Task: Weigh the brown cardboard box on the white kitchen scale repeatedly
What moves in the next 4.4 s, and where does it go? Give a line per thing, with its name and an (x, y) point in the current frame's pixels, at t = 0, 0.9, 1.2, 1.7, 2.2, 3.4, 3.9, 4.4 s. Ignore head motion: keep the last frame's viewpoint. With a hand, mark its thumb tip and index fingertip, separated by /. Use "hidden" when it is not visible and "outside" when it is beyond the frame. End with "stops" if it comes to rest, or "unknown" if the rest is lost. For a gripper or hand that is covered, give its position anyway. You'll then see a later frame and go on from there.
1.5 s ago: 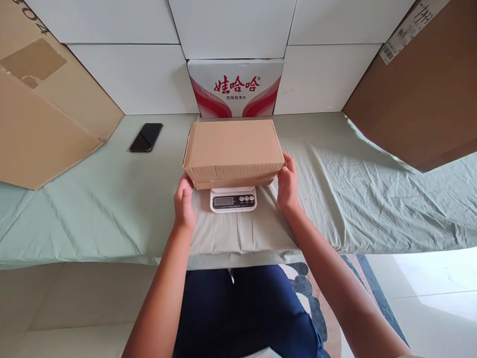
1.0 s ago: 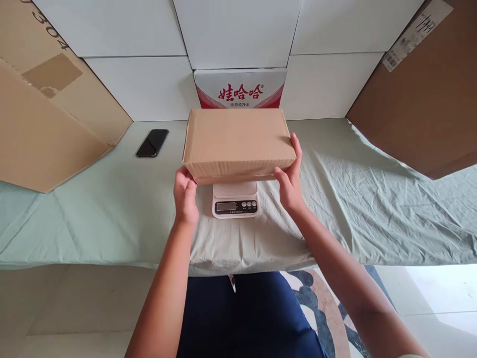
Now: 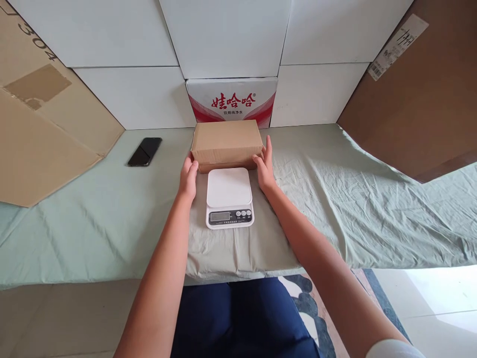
small brown cardboard box: (227, 145) (226, 145) (226, 145) (230, 144) (228, 132) (229, 169) stops
right hand: (254, 153)/(266, 135) (260, 156)/(264, 143) (259, 156)/(262, 143) (253, 158)/(257, 141) (252, 164)/(265, 136) (261, 205)/(273, 170) (274, 193)/(287, 165) (281, 182)/(287, 164)

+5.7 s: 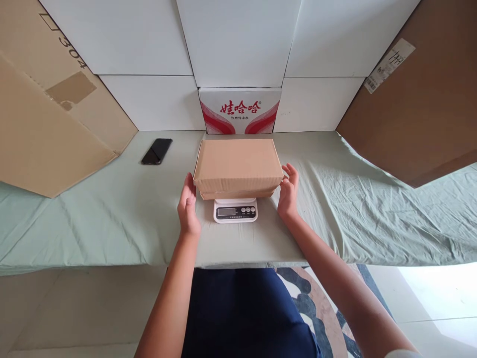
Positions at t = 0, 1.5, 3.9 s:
small brown cardboard box: (238, 167) (238, 167) (236, 144)
right hand: (283, 179)/(285, 166) (284, 176)/(285, 165) (263, 151)/(260, 143)

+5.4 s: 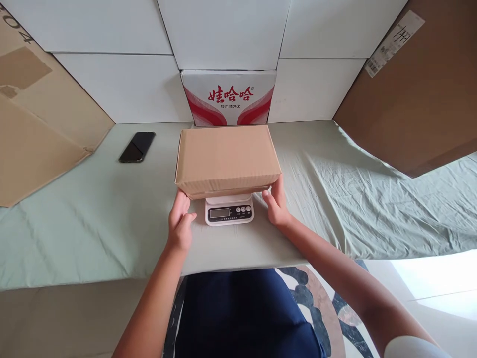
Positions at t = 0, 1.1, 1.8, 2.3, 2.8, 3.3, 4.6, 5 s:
small brown cardboard box: (227, 161) (228, 164) (227, 163) (228, 164) (227, 164) (224, 130) (227, 139) (225, 135)
left hand: (197, 212)/(190, 181) (190, 210)/(180, 178) (183, 205)/(170, 175) (187, 206)/(182, 177) (191, 206)/(191, 181) (177, 149)/(195, 144) (187, 150)/(196, 143) unknown
right hand: (264, 193)/(270, 164) (266, 189)/(273, 161) (285, 178)/(286, 158) (277, 183)/(275, 160) (272, 188)/(274, 158) (257, 150)/(262, 123) (254, 144)/(259, 130) (248, 149)/(259, 126)

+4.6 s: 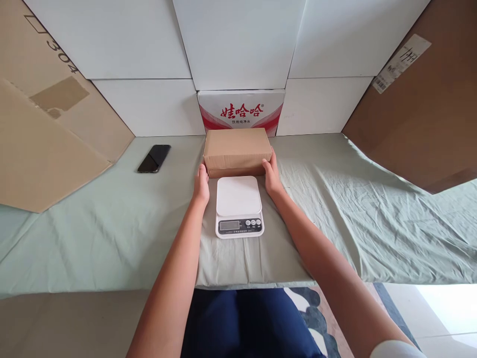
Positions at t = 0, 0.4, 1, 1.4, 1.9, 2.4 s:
small brown cardboard box: (237, 152) (236, 150) (243, 156) (243, 177) stops
right hand: (263, 158)/(268, 144) (258, 164)/(268, 141) (269, 194)/(288, 161) (274, 210)/(289, 177) (273, 207)/(285, 175) (274, 205)/(284, 176)

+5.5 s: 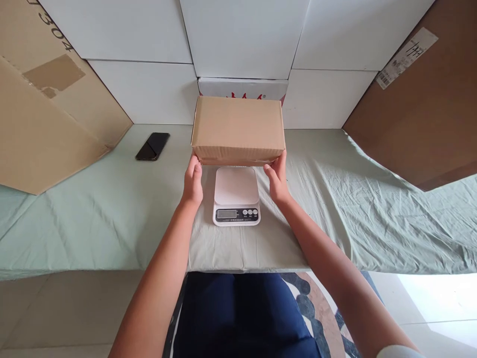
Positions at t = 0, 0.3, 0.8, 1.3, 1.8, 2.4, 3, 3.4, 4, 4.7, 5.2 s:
small brown cardboard box: (238, 130) (239, 147) (239, 164) (240, 166) (240, 166) (241, 165) (240, 166) (240, 166) (240, 165) (239, 127) (238, 140)
left hand: (198, 164)/(206, 147) (189, 200)/(201, 169) (190, 209)/(204, 182) (188, 209)/(198, 179) (158, 202)/(174, 178) (178, 205)/(202, 182) (162, 204)/(183, 177) (158, 205)/(182, 178) (174, 208)/(192, 178) (194, 144)/(208, 137) (201, 150)/(211, 146)
right hand: (266, 164)/(278, 135) (271, 189)/(283, 154) (270, 199)/(278, 168) (275, 196)/(284, 167) (290, 192)/(296, 169) (276, 202)/(278, 176) (298, 190)/(300, 170) (300, 189)/(300, 169) (285, 192)/(283, 169) (266, 148)/(278, 120) (260, 151)/(268, 133)

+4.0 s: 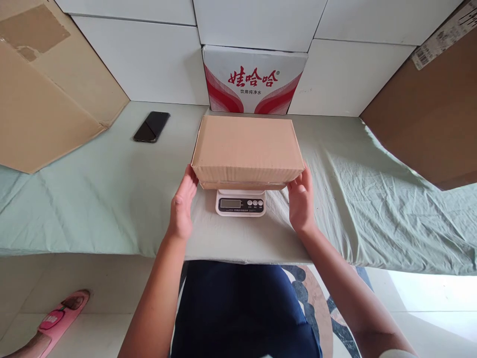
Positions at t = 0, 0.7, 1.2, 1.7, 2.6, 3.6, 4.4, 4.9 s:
small brown cardboard box: (247, 152) (249, 108) (245, 124) stops
left hand: (175, 196)/(194, 163) (198, 124)/(213, 118) (205, 133)/(215, 129) (166, 127)/(179, 120) (178, 128)/(189, 121) (184, 128)/(196, 122) (188, 129)/(202, 122) (198, 131)/(211, 125)
right hand: (297, 184)/(296, 158) (279, 133)/(295, 100) (270, 137)/(279, 117) (300, 135)/(320, 119) (295, 135)/(307, 119) (294, 133)/(300, 121) (288, 134)/(290, 122) (278, 136)/(279, 120)

